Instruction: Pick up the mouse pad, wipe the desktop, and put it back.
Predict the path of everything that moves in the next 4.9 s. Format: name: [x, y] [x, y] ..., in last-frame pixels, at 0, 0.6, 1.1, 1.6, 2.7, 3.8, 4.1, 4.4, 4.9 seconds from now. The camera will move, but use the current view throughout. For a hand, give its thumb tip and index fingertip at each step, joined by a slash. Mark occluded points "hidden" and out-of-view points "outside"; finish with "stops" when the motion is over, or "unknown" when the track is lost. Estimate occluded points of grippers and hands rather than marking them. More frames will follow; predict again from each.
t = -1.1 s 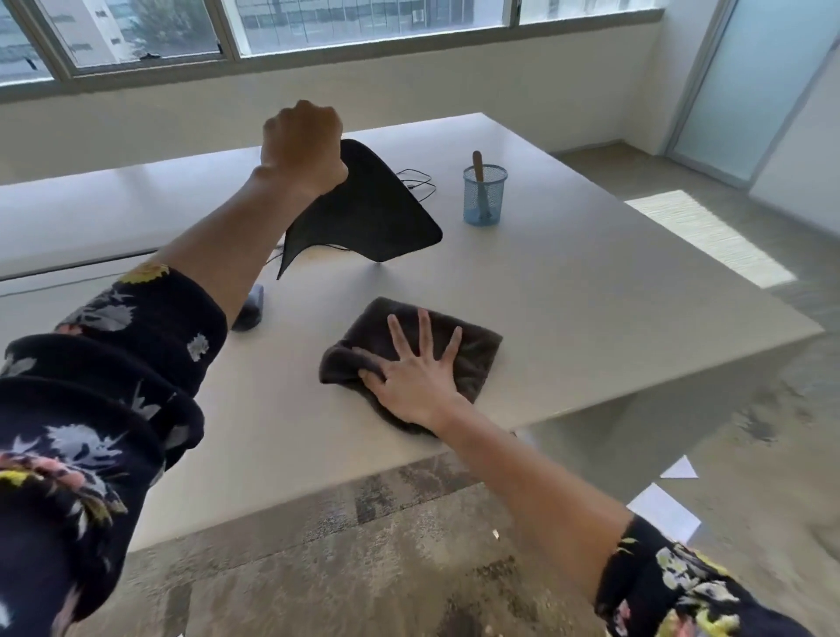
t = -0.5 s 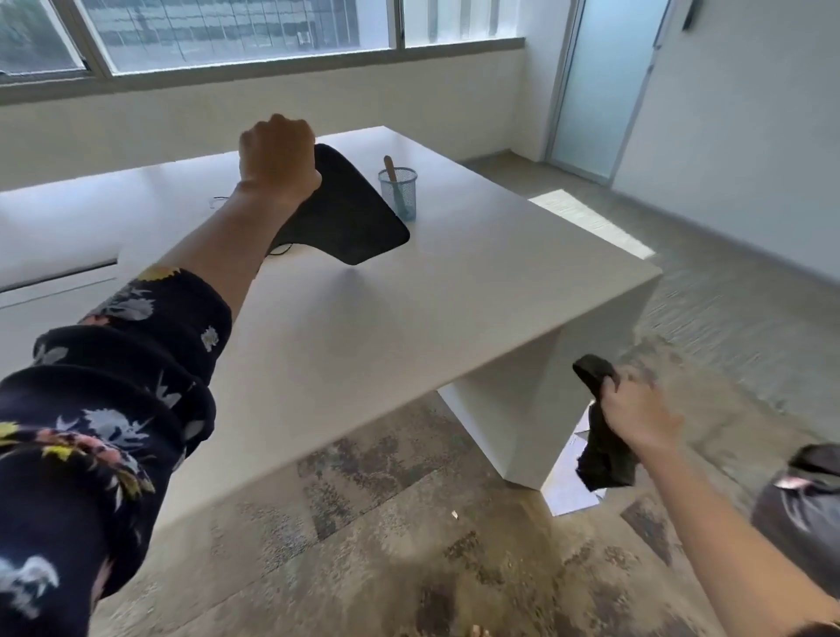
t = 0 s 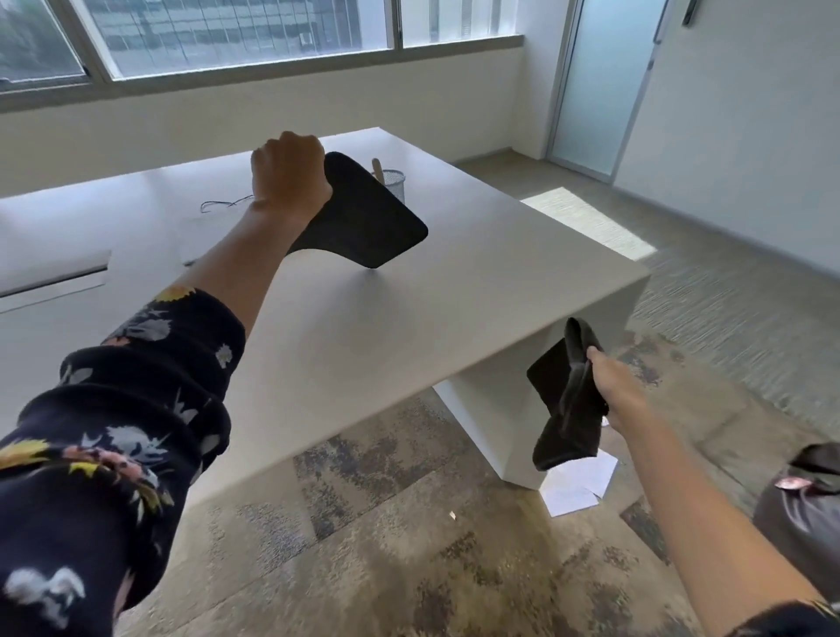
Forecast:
black mouse pad: [354, 213] [359, 247] [352, 302] [354, 303] [354, 303] [354, 303] [354, 303] [358, 299] [352, 303]
dark gray cloth: [568, 397] [587, 383] [574, 322] [480, 272] [435, 186] [464, 249] [472, 246] stops
left hand: [298, 178]/[300, 176] [325, 242]/[323, 241] [368, 335]/[343, 340] [399, 253]/[393, 280] [438, 140]/[435, 134] [435, 242]/[424, 229] [398, 241]/[380, 222] [367, 261]/[344, 252] [352, 283]/[333, 267]
right hand: [589, 348]/[582, 366] [613, 336]/[595, 346] [591, 263]/[575, 277] [488, 211]/[469, 229] [465, 179]/[447, 196] [492, 219]/[493, 205] [441, 224]/[440, 211] [424, 247]/[424, 232] [357, 277]/[353, 261]

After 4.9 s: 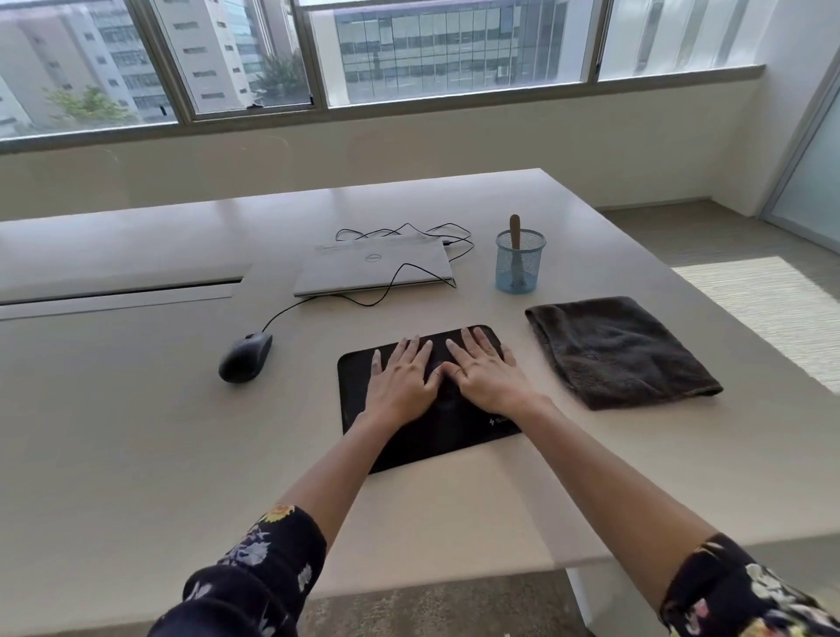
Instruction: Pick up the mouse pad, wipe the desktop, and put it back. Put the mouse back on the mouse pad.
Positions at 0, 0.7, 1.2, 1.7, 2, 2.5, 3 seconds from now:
black mouse pad: [430, 394] [393, 388] stops
black wired mouse: [245, 357] [245, 357] [245, 357] [250, 357] [257, 352] [360, 353] [383, 371]
left hand: [439, 366]/[426, 339] [399, 363]/[399, 336] [306, 342]/[297, 313] [222, 348]/[226, 357] [237, 339]/[234, 350] [326, 327]/[344, 347] [348, 341]/[364, 361]
right hand: [446, 362]/[451, 337] [405, 362]/[422, 339] [339, 338]/[344, 339] [260, 339]/[254, 353] [270, 336]/[259, 349] [377, 339]/[373, 355] [407, 360]/[410, 362]

